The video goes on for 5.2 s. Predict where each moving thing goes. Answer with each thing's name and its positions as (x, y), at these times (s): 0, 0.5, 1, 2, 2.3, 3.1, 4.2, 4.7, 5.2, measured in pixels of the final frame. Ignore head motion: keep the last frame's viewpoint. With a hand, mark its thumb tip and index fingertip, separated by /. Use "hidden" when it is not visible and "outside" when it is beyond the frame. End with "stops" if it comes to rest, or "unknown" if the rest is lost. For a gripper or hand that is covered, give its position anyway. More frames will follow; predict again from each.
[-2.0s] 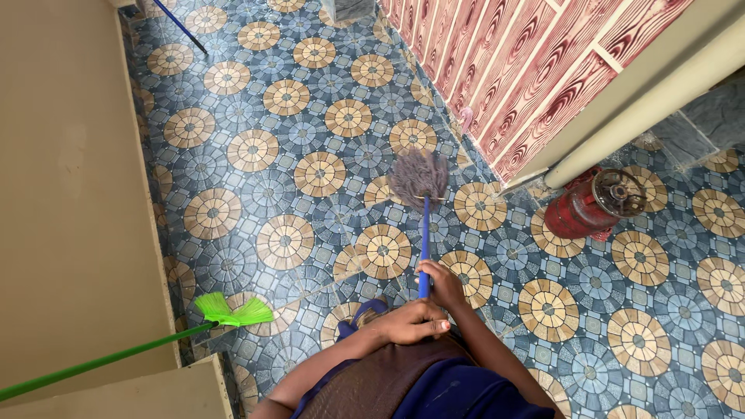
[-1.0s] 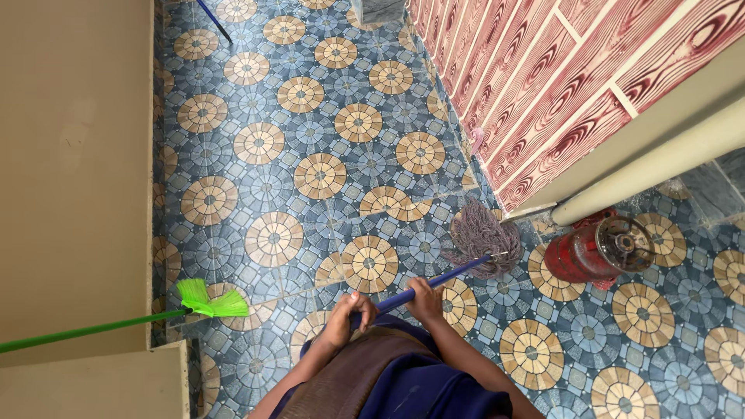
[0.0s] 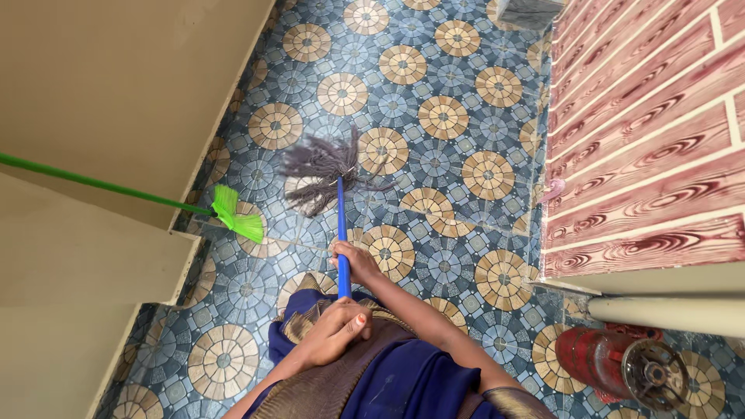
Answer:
grey string mop with blue handle: (340, 191) (422, 196) (513, 328) outside outside outside outside outside outside
left hand: (365, 316)/(360, 335) (383, 330)/(386, 324) (394, 325)/(400, 324) (359, 402)/(391, 397) outside outside outside outside outside
right hand: (331, 263)/(335, 256) (389, 255)/(392, 253) (437, 319)/(442, 317) outside outside (339, 417)/(359, 416) outside outside (344, 414)/(349, 411)

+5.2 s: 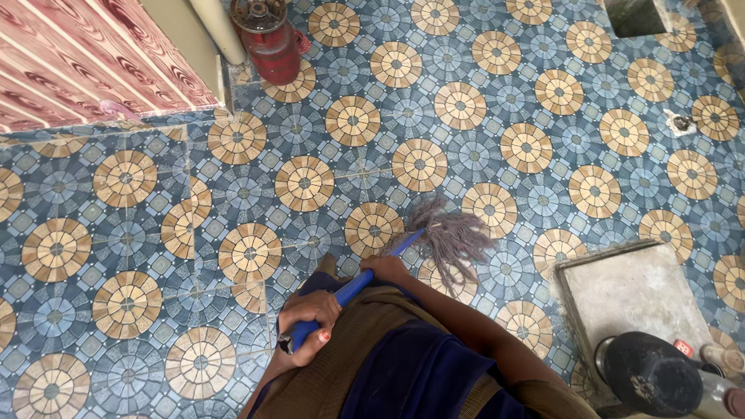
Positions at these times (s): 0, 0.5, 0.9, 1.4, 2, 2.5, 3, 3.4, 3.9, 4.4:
grey string mop with blue handle: (410, 241) (299, 224) (358, 188) (490, 235) (495, 314) (478, 174) (401, 159) (438, 131) (573, 91) (647, 138)
left hand: (329, 336)/(324, 332) (375, 340)/(348, 338) (394, 298)/(369, 293) (391, 300)/(387, 289) (420, 255)/(413, 257) (458, 265)/(446, 263) (496, 263)/(476, 263) (544, 238)/(521, 237) (587, 188)/(571, 179) (582, 139)/(576, 131)
right hand: (367, 275)/(364, 272) (309, 285)/(306, 272) (350, 245)/(352, 235) (428, 264)/(432, 255) (433, 288)/(443, 286) (425, 225)/(429, 209) (404, 235)/(403, 218) (444, 211)/(445, 198) (528, 163)/(534, 154) (558, 169)/(568, 166)

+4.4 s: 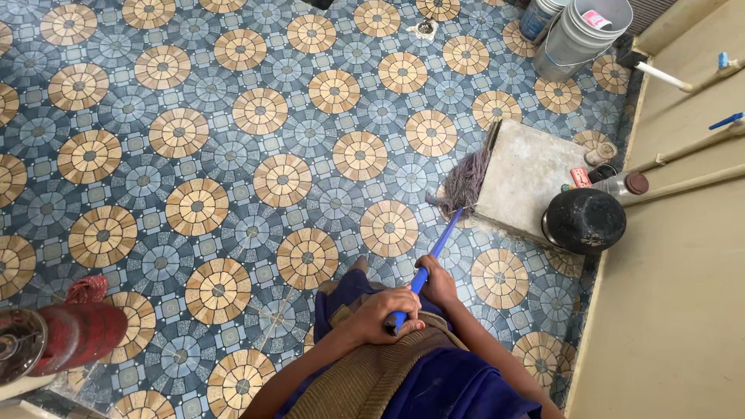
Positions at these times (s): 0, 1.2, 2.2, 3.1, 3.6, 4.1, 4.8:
grey string mop with blue handle: (454, 220) (340, 33) outside outside (333, 1) (375, 80) (309, 150)
left hand: (422, 330)/(409, 323) (417, 93)/(401, 95) outside outside outside outside (423, 134)/(410, 141)
right hand: (415, 276)/(419, 266) (354, 117)/(355, 111) (481, 35)/(482, 27) (402, 17)/(399, 15) (376, 81)/(362, 80) (414, 116)/(400, 124) (354, 187)/(340, 191)

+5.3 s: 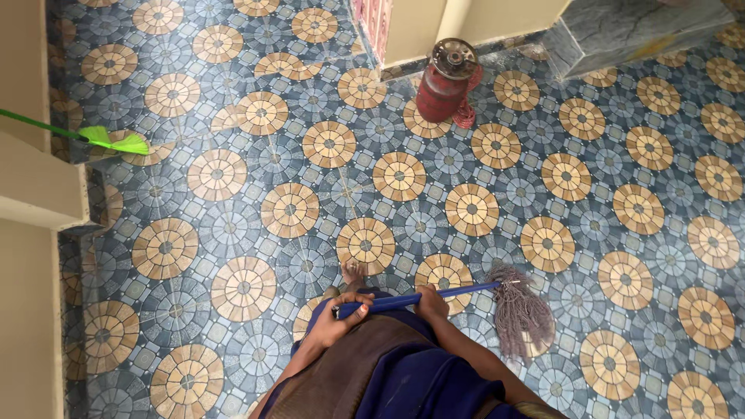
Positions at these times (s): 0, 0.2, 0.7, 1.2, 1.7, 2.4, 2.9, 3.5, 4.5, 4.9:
grey string mop with blue handle: (485, 286) (450, 225) (301, 151) (208, 235) (139, 118) (279, 82) (243, 32) outside (332, 8) outside
left hand: (367, 308)/(370, 306) (351, 288)/(350, 282) (309, 269)/(297, 268) (329, 197)/(313, 207) (236, 117)/(216, 117) (163, 101)/(162, 96) (140, 64)/(137, 62) (177, 5)/outside outside outside
right hand: (414, 301)/(416, 295) (393, 262)/(393, 258) (304, 240)/(298, 237) (277, 272)/(262, 268) (201, 165)/(192, 160) (262, 140)/(264, 134) (231, 109)/(233, 103) (177, 62)/(169, 61) (308, 70)/(310, 68) (285, 58)/(284, 56)

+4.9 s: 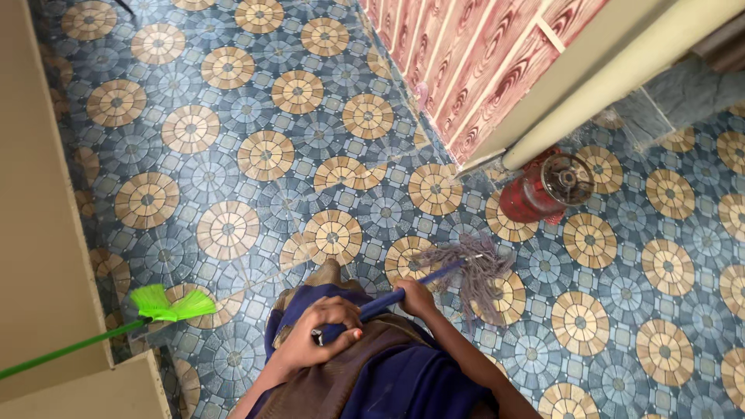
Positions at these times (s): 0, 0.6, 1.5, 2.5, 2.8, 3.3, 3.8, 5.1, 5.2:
grey string mop with blue handle: (452, 267) (216, 234) (127, 201) (418, 232) (433, 286) (371, 284) (272, 267) outside outside
left hand: (359, 336)/(354, 332) (289, 320)/(274, 329) (253, 253)/(261, 244) (338, 295)/(340, 285) (329, 285)/(331, 281) (236, 258)/(227, 255) (156, 306)/(147, 302) outside outside
right hand: (398, 293)/(397, 290) (263, 310)/(247, 307) (226, 242)/(208, 231) (361, 260)/(371, 260) (355, 281)/(372, 278) (314, 289)/(328, 277) (216, 294)/(218, 289) outside outside

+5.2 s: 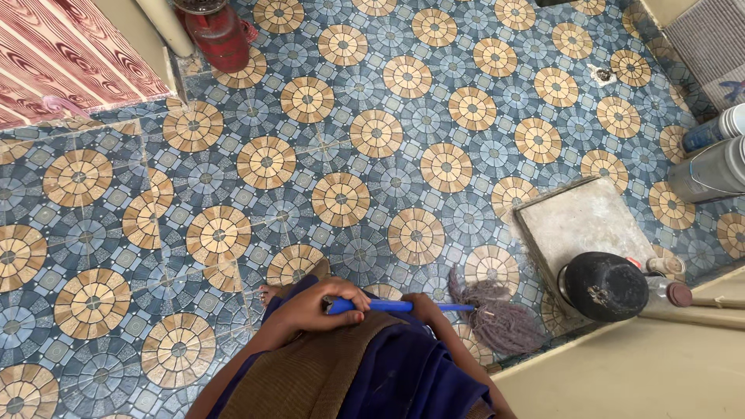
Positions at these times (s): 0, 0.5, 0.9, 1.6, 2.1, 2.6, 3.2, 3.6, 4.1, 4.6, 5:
grey string mop with blue handle: (463, 307) (348, 254) (223, 259) (354, 196) (410, 325) (348, 251) (24, 175) outside outside outside outside
left hand: (363, 322)/(362, 313) (332, 389)/(298, 375) (287, 352)/(265, 361) (292, 317)/(287, 301) (309, 313)/(312, 303) (241, 294)/(236, 297) (120, 246)/(110, 252) (85, 244)/(66, 236) (23, 196)/(1, 192) outside outside
right hand: (395, 313)/(401, 308) (338, 295)/(326, 285) (254, 304)/(250, 296) (337, 243)/(335, 231) (361, 316)/(365, 304) (322, 282)/(319, 265) (131, 248)/(109, 227) (35, 285)/(10, 286) outside outside outside

